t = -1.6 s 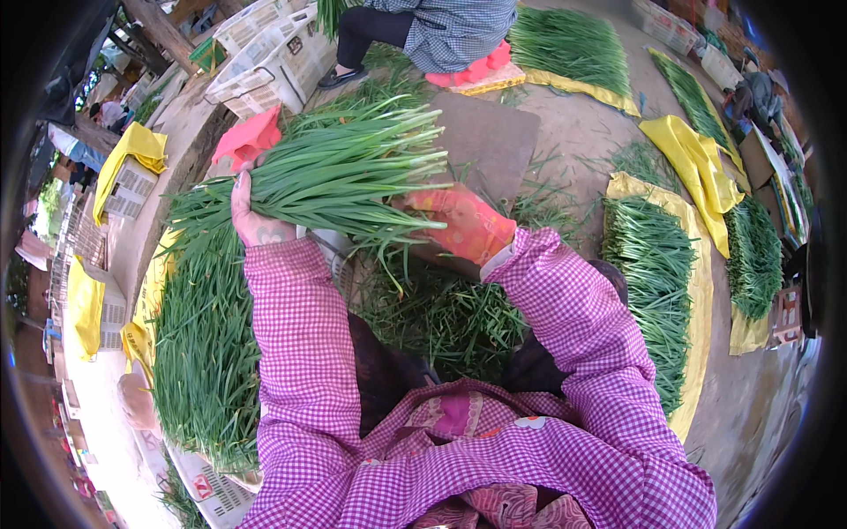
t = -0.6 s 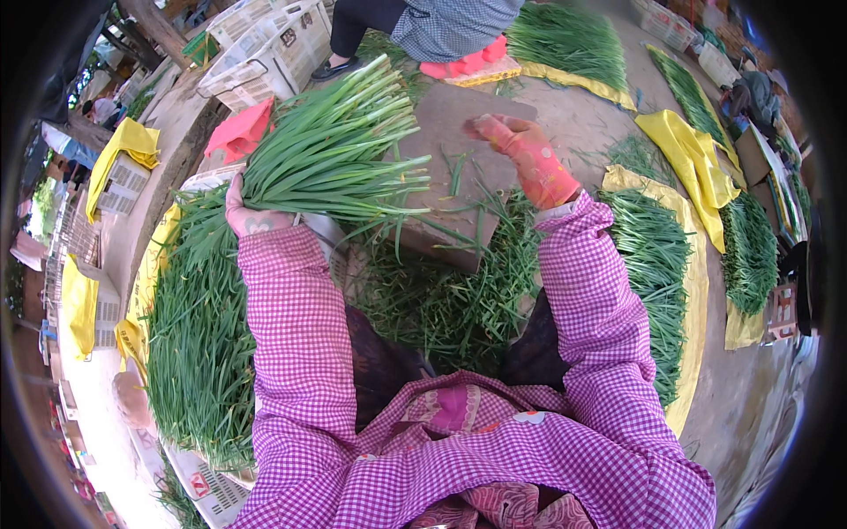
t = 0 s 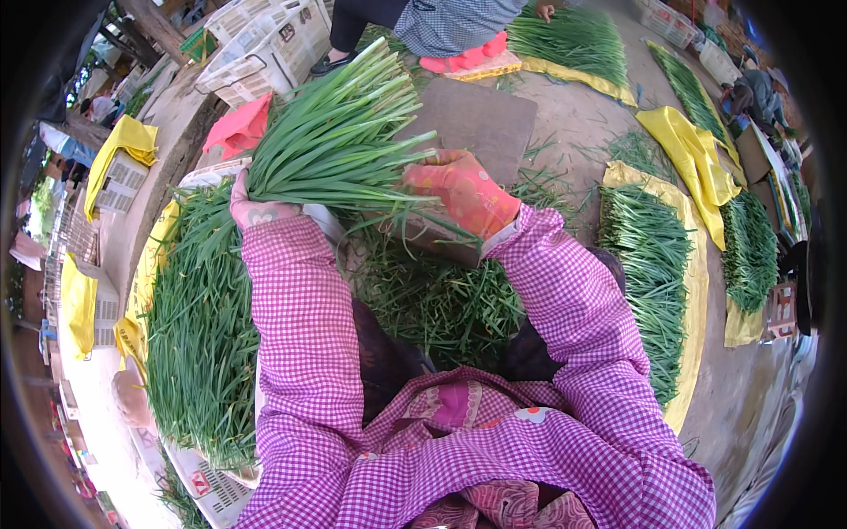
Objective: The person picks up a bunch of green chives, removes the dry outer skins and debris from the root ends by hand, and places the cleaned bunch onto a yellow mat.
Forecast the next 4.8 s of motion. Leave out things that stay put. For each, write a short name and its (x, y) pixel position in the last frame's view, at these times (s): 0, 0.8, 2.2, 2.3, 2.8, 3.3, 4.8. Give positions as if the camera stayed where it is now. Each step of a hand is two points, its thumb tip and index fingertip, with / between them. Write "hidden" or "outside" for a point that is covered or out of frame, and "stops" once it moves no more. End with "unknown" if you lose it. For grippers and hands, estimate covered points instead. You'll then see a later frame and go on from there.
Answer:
bunch of green chives: (320, 148) (303, 145) (295, 143) (301, 141) (312, 143) (331, 159) (338, 181)
left hand: (244, 173)/(253, 155) (229, 181)/(237, 163) (225, 185)/(233, 169) (227, 186)/(234, 169) (239, 181)/(249, 160) (254, 158)/(260, 148) (282, 151)/(291, 149)
right hand: (425, 162)/(414, 161) (468, 144)/(465, 135) (462, 161)/(457, 161) (466, 165)/(467, 150) (440, 146)/(433, 148) (419, 176)/(410, 160) (445, 153)/(432, 136)

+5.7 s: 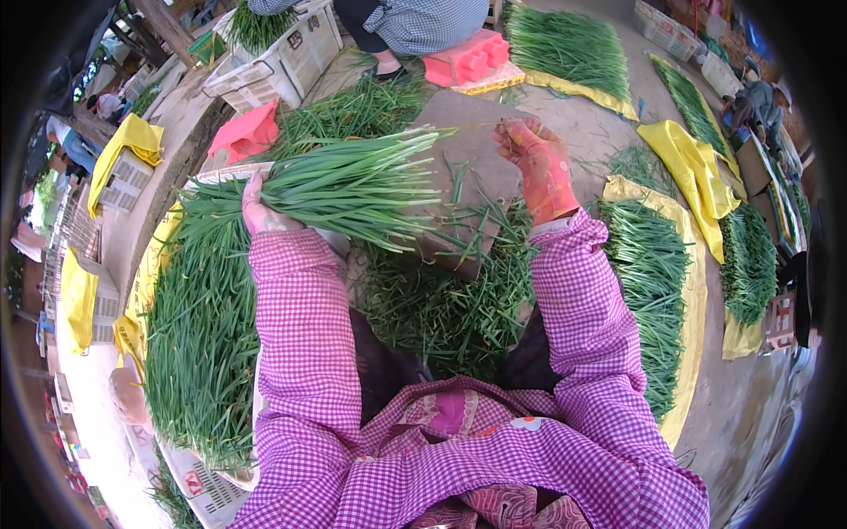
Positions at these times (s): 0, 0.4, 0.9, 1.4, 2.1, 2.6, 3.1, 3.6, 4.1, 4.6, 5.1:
bunch of green chives: (331, 185) (337, 190) (337, 183) (331, 182) (334, 181) (340, 184) (338, 185) (338, 180) (358, 181) (389, 179) (363, 179)
left hand: (259, 174)/(267, 171) (263, 172)/(272, 173) (264, 175)/(272, 168) (260, 179)/(273, 164) (264, 177)/(278, 163) (274, 172)/(286, 164) (266, 176)/(280, 161) (267, 175)/(277, 165) (287, 162)/(302, 156) (312, 153)/(327, 149) (289, 167)/(297, 160)
right hand: (496, 134)/(493, 123) (452, 162)/(455, 143) (448, 172)/(442, 148) (506, 132)/(503, 119) (491, 134)/(483, 125) (498, 129)/(491, 129) (481, 139)/(475, 138) (444, 175)/(425, 158) (463, 165)/(459, 158) (478, 165)/(477, 145) (495, 159)/(484, 123)

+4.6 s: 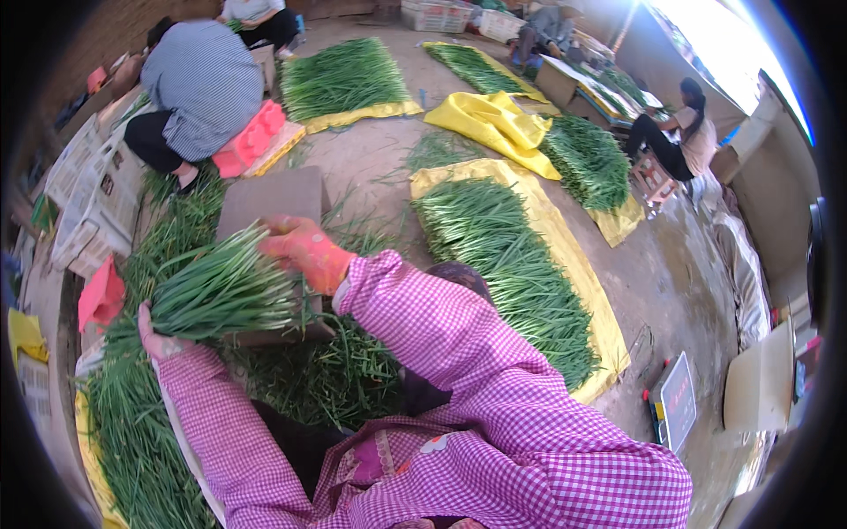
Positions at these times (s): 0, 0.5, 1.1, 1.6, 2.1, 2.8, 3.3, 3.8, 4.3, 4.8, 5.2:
bunch of green chives: (209, 294) (189, 304) (190, 306) (170, 329) (169, 338) (165, 350) (162, 349) (164, 350) stops
left hand: (142, 302)/(152, 293) (133, 322)/(136, 313) (134, 318)/(139, 310) (113, 344)/(117, 337) (109, 347)/(113, 342) (104, 359)/(107, 354) (103, 362)/(105, 357) (110, 354)/(115, 345) (112, 354)/(117, 345) (137, 344)/(140, 330) (111, 354)/(114, 345)
right hand: (258, 248)/(255, 228) (257, 240)/(242, 212) (248, 282)/(243, 276) (283, 211)/(279, 205) (244, 286)/(235, 282) (242, 323)/(226, 317) (258, 243)/(253, 243) (246, 337)/(239, 326) (237, 357)/(231, 344) (220, 332)/(221, 334) (247, 254)/(243, 258)

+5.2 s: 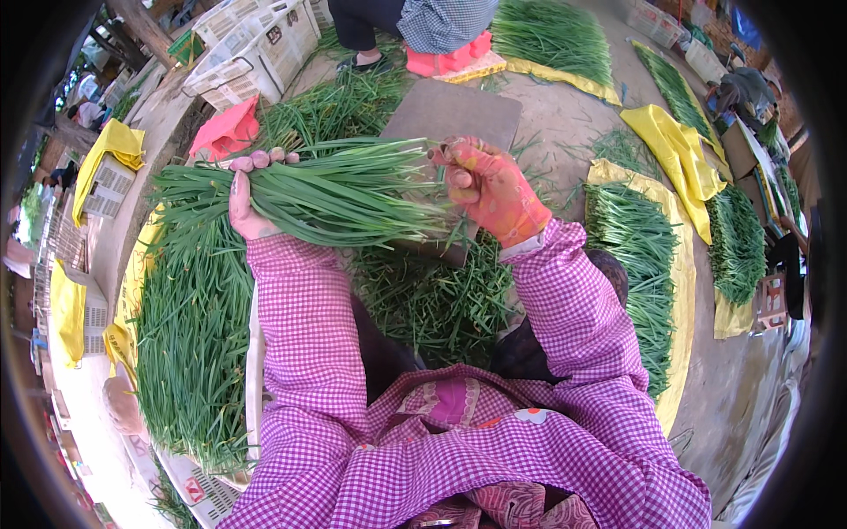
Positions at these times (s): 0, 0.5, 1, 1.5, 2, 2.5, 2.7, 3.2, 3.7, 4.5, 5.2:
bunch of green chives: (315, 193) (314, 197) (335, 200) (332, 205) (315, 203) (318, 205) (308, 199) (303, 173) (298, 160) (312, 158) (305, 167)
left hand: (238, 174)/(248, 166) (234, 174)/(240, 171) (261, 165)/(272, 160) (251, 169)/(264, 165) (236, 180)/(246, 173) (233, 177)/(242, 175) (225, 185)/(237, 182) (228, 191)/(242, 169) (221, 197)/(231, 176) (230, 187)/(242, 173) (221, 193)/(231, 182)
right hand: (461, 147)/(453, 148) (453, 166)/(445, 159) (432, 176)/(430, 165) (456, 167)/(448, 141) (488, 154)/(483, 139) (407, 203)/(399, 195) (457, 156)/(450, 150) (429, 213)/(418, 188) (457, 162)/(454, 154) (448, 188)/(439, 177) (452, 154)/(450, 149)

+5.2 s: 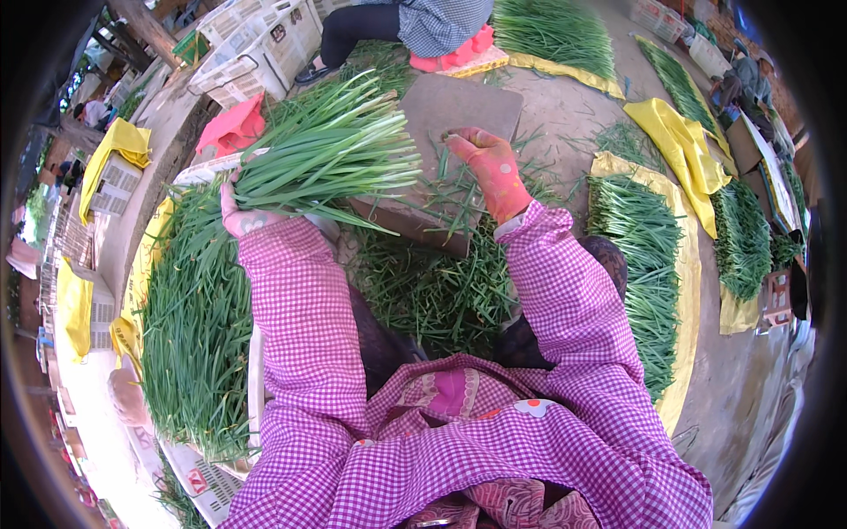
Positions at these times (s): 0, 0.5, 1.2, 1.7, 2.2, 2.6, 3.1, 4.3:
bunch of green chives: (307, 159) (311, 167) (328, 173) (324, 170) (321, 173) (331, 173) (313, 177) (331, 171)
left hand: (226, 185)/(236, 173) (227, 181)/(238, 170) (248, 171)/(260, 163) (244, 176)/(258, 165) (240, 175)/(253, 166) (251, 170)/(263, 162) (235, 182)/(247, 173) (245, 175)/(257, 166)
right hand: (450, 143)/(449, 138) (435, 144)/(425, 141) (413, 178)/(409, 158) (460, 127)/(453, 122) (422, 184)/(417, 170) (407, 175)/(405, 163) (467, 135)/(462, 129) (451, 147)/(454, 139)

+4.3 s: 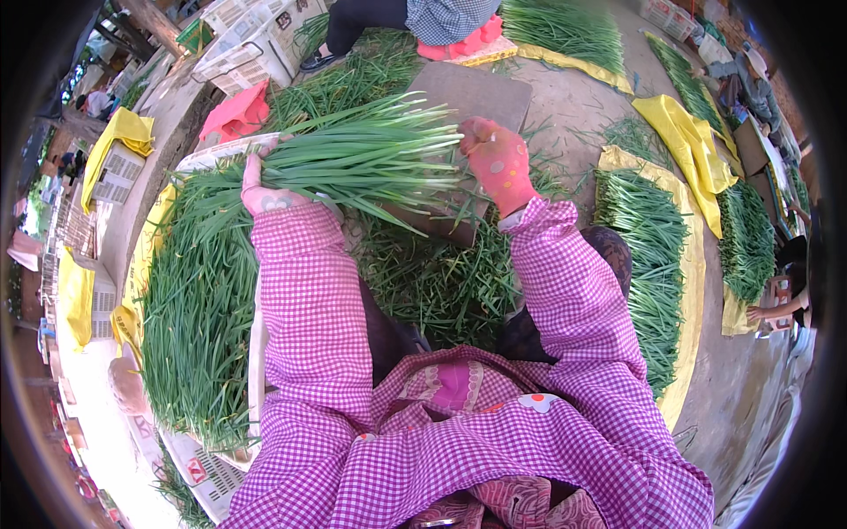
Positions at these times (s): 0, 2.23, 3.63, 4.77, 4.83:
bunch of green chives: (333, 159) (532, 130) (561, 142) (558, 138) (558, 134)
left hand: (246, 162)/(258, 154) (447, 201)/(435, 165) (391, 181)/(393, 179) (378, 185)/(375, 179) (372, 190)/(351, 177)
right hand: (456, 135)/(458, 127) (543, 122)/(512, 84) (593, 111)/(570, 81) (575, 107)/(553, 94) (574, 105)/(555, 94)

